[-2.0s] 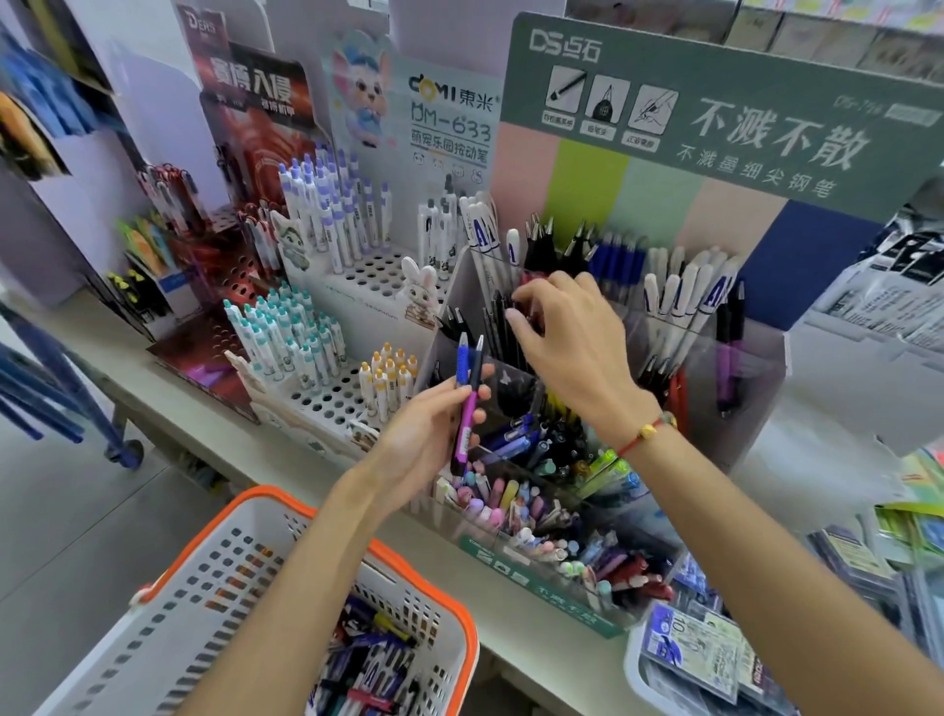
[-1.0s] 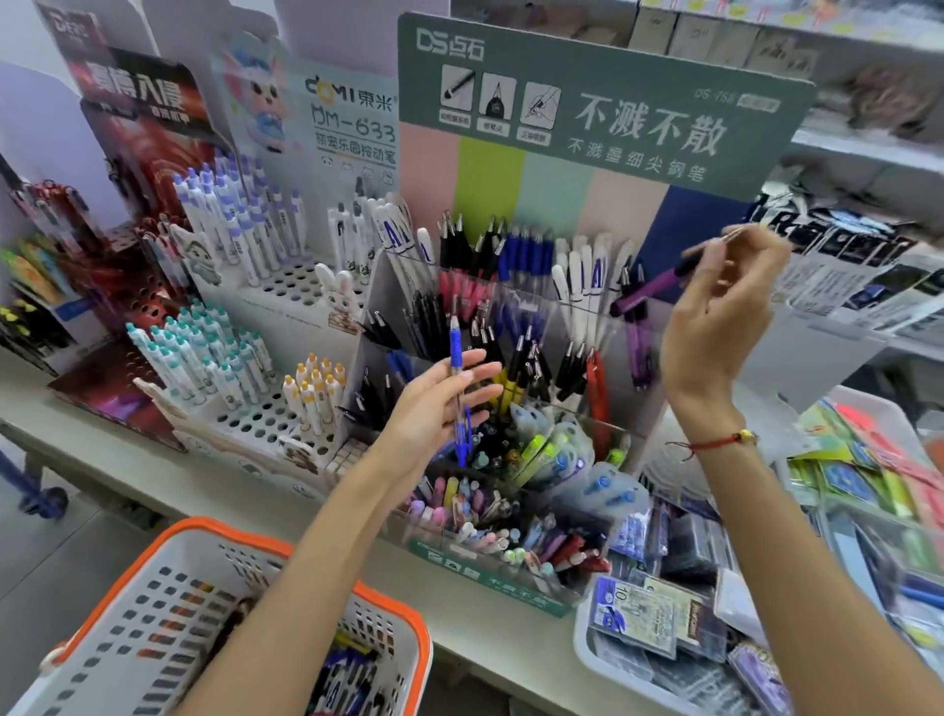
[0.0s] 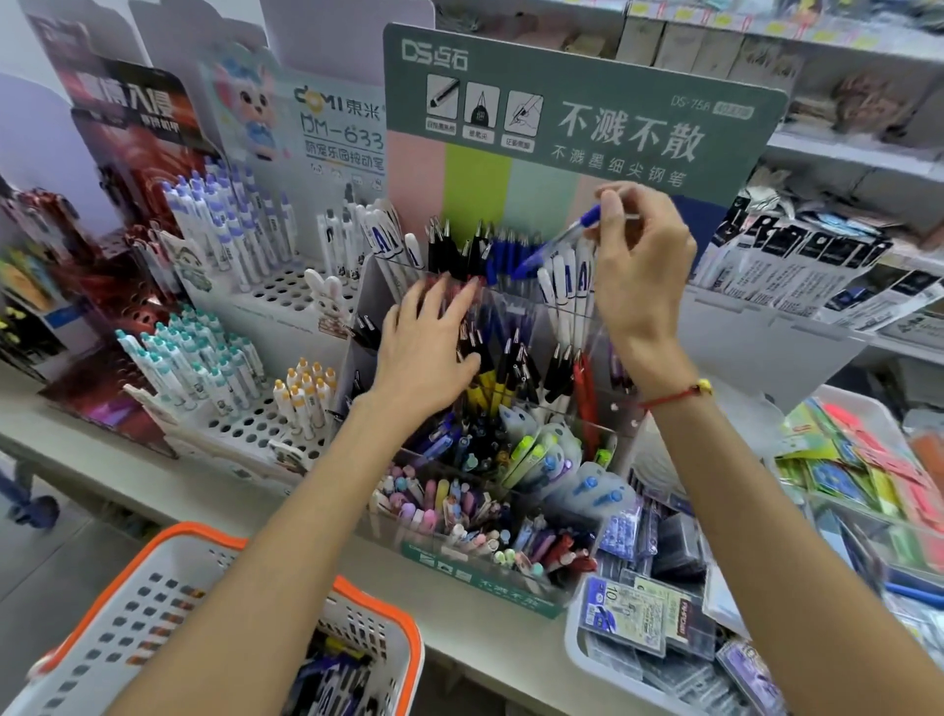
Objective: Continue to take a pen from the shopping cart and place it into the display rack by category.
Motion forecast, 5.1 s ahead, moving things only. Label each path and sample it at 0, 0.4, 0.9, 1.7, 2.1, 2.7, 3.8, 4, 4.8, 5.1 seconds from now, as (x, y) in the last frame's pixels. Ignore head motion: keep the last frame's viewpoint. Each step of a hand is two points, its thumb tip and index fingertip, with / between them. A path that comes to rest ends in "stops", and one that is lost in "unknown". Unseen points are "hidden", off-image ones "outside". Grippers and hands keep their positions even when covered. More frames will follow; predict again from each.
blue click pen: (563, 238) (504, 259) hidden hidden hidden hidden hidden hidden hidden hidden
left hand: (477, 349)/(470, 271) (472, 338)/(471, 272) (318, 421)/(316, 392) outside outside outside outside outside outside outside
right hand: (613, 194)/(593, 203) (511, 247)/(521, 233) (367, 403)/(366, 386) outside/(241, 698) outside outside outside outside outside outside

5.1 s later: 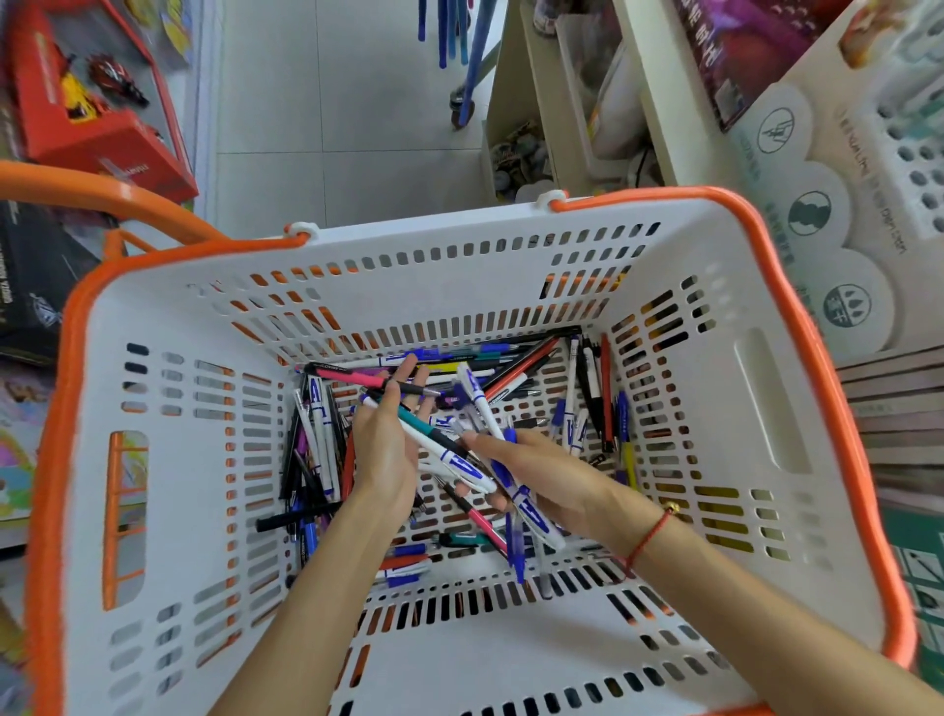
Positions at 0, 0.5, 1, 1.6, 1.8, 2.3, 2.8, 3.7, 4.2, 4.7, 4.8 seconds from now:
bunch of assorted pens: (454, 440) (440, 412) (407, 496) (437, 478) (447, 457) (452, 419) (376, 425) (456, 454) (467, 437) (455, 457) (454, 455)
teal pen with black grip: (428, 430) hidden hidden hidden hidden hidden hidden hidden hidden (424, 496) (422, 493)
pink pen with black grip: (361, 379) (416, 377) (452, 506) (452, 495) (452, 470) (437, 424) (391, 462) hidden hidden hidden hidden
left hand: (395, 385)/(406, 377) (436, 378)/(453, 374) (463, 501)/(468, 535) (450, 488)/(451, 493) (430, 462)/(435, 421) (432, 368)/(458, 401) (385, 371)/(400, 376) (489, 422)/(500, 467) (497, 434)/(503, 443) (487, 445)/(502, 441) (481, 447)/(502, 434)
right hand: (462, 433)/(458, 462) (491, 395)/(481, 423) (488, 410)/(501, 423) (466, 497)/(509, 506) (465, 472)/(512, 477) (449, 437)/(442, 455) (507, 381)/(481, 404) (527, 343)/(511, 350) (557, 337)/(535, 339) (566, 342)/(563, 352) (553, 339)/(551, 345)

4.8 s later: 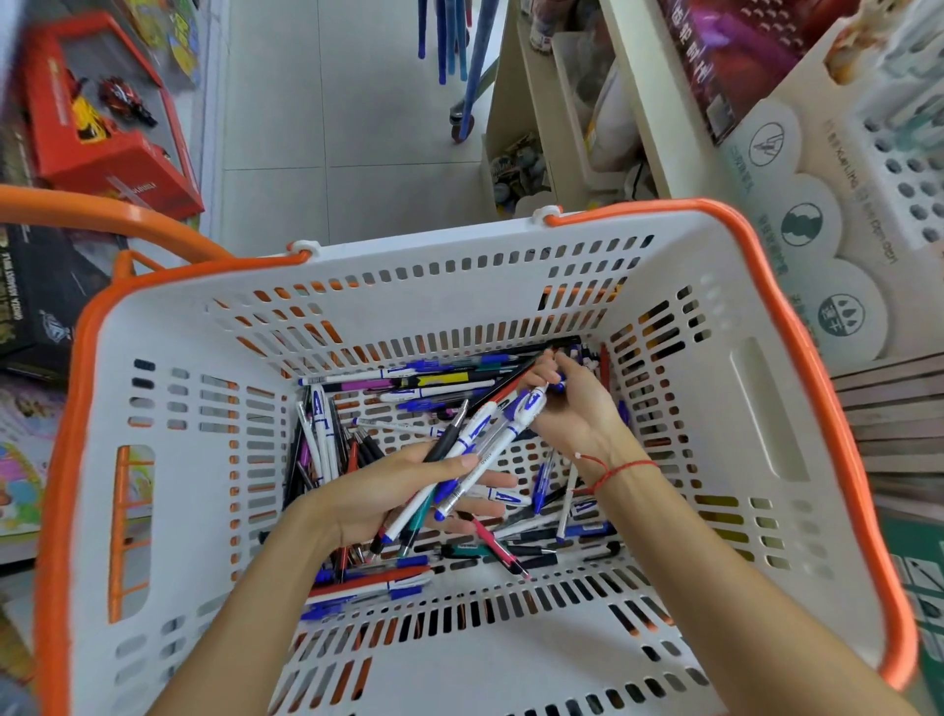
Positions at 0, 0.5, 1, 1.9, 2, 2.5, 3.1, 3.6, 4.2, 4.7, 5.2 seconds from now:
bunch of assorted pens: (454, 466) (450, 472) (420, 479) (398, 433) (390, 439) (423, 480) (419, 425) (449, 422) (622, 438) outside outside
pink pen with black grip: hidden (419, 478) (390, 492) hidden hidden hidden hidden hidden hidden hidden hidden
left hand: (481, 459)/(502, 445) (487, 445)/(512, 448) (453, 473)/(473, 463) (431, 384)/(436, 399) (413, 389)/(421, 400) (485, 471)/(490, 491) (446, 385)/(453, 413) (489, 378)/(468, 436) (731, 400)/(629, 418) outside unknown
right hand: (552, 350)/(550, 356) (522, 353)/(515, 359) (515, 357)/(498, 365) (499, 435)/(495, 451) (505, 442)/(507, 458) (501, 425)/(496, 454) (486, 427)/(462, 432) (470, 446)/(471, 486) (616, 513)/(633, 588) outside unknown

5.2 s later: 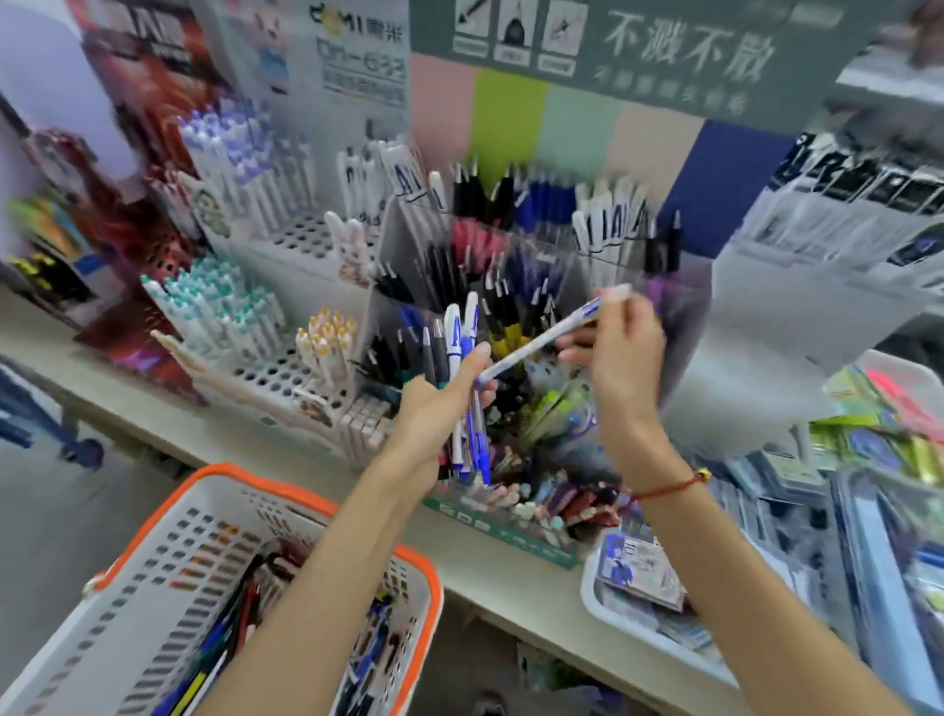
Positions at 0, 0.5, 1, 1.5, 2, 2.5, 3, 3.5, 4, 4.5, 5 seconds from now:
bunch of assorted pens: (459, 391) (494, 384) (513, 385) (498, 367) (499, 379) (480, 367) (467, 369) (464, 362) (469, 366) (477, 371) (482, 369)
white pen with blue markings: (553, 334) (669, 231) (652, 232) hidden hidden hidden hidden hidden hidden hidden hidden
white pen with blue markings: hidden (513, 349) (547, 329) (743, 234) (656, 235) (651, 252) hidden hidden hidden hidden hidden
blue click pen: (478, 421) (511, 409) (525, 410) (509, 390) (506, 401) (500, 383) (582, 210) (544, 222) hidden hidden hidden
white pen with blue markings: hidden hidden hidden hidden hidden (497, 364) (476, 365) (482, 354) (693, 236) (640, 232) (647, 247)
white pen with blue markings: hidden hidden hidden hidden hidden hidden (462, 354) (468, 354) (483, 364) (493, 363) (515, 346)
teal pen with black grip: hidden hidden hidden hidden hidden hidden hidden hidden (470, 400) (470, 403) (493, 379)
blue click pen: hidden hidden hidden hidden hidden hidden hidden hidden (459, 356) (466, 359) (484, 350)
left hand: (487, 348)/(494, 370) (528, 340)/(530, 357) (547, 343)/(562, 360) (534, 321)/(546, 326) (525, 347)/(537, 350) (508, 330)/(527, 331) (479, 335)/(506, 333) (484, 324)/(504, 319) (501, 327)/(516, 322) (503, 342)/(513, 351) (517, 318)/(534, 322)
right hand: (613, 291)/(594, 300) (706, 212)/(681, 216) (559, 274)/(557, 294) (809, 216)/(786, 224) (621, 234)/(661, 199) (535, 305)/(523, 324) (608, 168)/(602, 159) (510, 205)/(546, 188) (799, 171)/(782, 165) (648, 190)/(666, 176) (535, 274)/(529, 264)

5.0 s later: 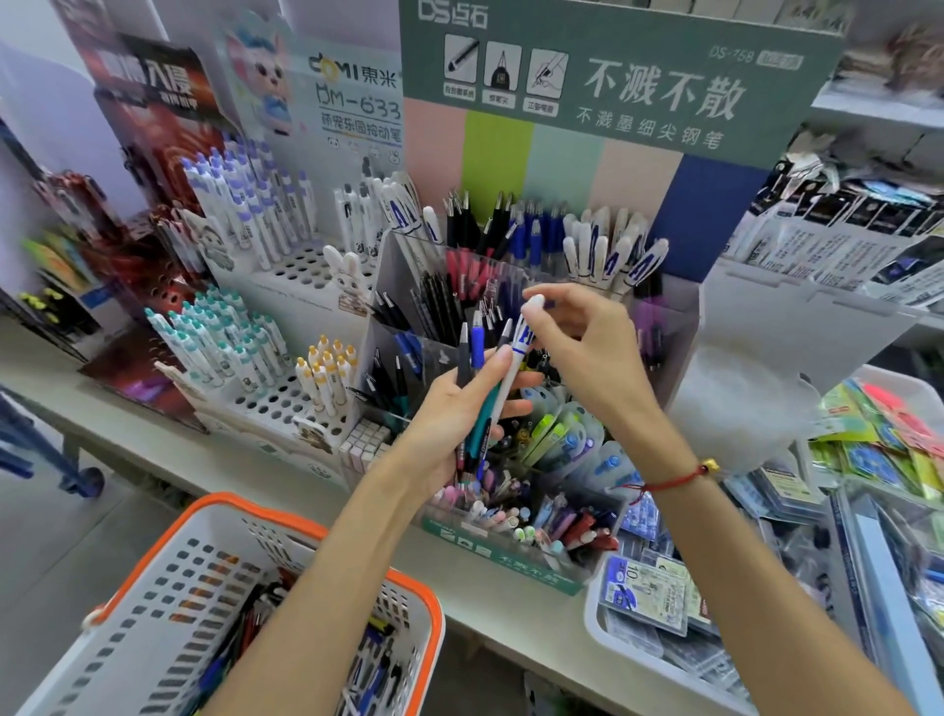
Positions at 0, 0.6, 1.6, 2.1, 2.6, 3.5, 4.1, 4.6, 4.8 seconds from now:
bunch of assorted pens: (476, 396) (375, 404) (380, 412) (363, 441) (331, 447) hidden hidden hidden hidden
white pen with blue markings: (509, 372) (414, 187) (406, 229) (406, 229) (406, 229) (406, 229) hidden hidden hidden
teal pen with black grip: (487, 406) (386, 394) (400, 398) (477, 306) (427, 334) (387, 386) hidden hidden hidden
blue click pen: (478, 376) (372, 397) (384, 388) (368, 434) (335, 434) (404, 394) (596, 248) (533, 242) (528, 238)
pink pen with black grip: hidden (365, 414) (374, 421) (359, 449) (326, 456) (374, 459) (420, 420) (432, 391) (439, 393)
left hand: (509, 345)/(527, 348) (389, 363)/(417, 350) (405, 373)/(420, 366) (387, 396)/(405, 394) (334, 402)/(338, 409) (406, 385)/(434, 387) (429, 363)/(455, 364) (423, 359)/(449, 351) (445, 362)/(466, 354)
right hand: (526, 302)/(520, 293) (420, 128)/(443, 127) (398, 331)/(396, 349) (516, 274)/(509, 261) (452, 311)/(466, 313) (421, 352)/(409, 354) (657, 222)/(655, 209) (538, 227)/(544, 214) (509, 234)/(523, 206)

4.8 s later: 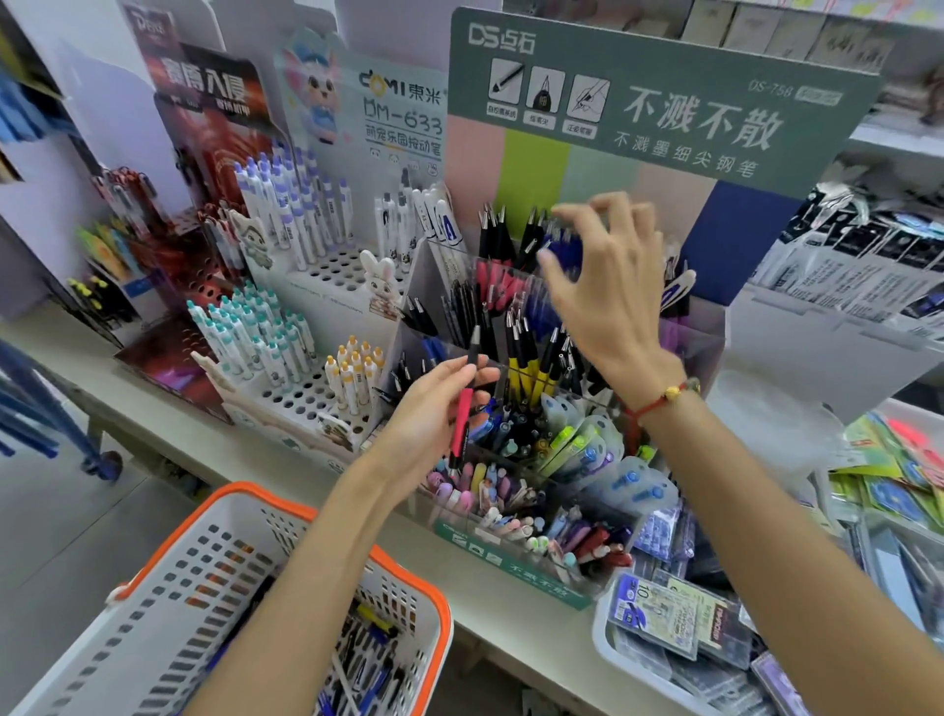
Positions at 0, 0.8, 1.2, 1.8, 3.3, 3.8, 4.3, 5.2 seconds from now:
pink pen with black grip: (465, 399) (515, 237) (513, 232) (499, 264) hidden hidden hidden hidden
left hand: (473, 368)/(493, 362) (459, 300)/(473, 235) (460, 302)/(474, 238) (457, 259)/(461, 237) outside outside outside outside
right hand: (543, 249)/(557, 223) (530, 193)/(531, 172) (528, 182)/(523, 169) (494, 245)/(506, 212) outside outside outside outside

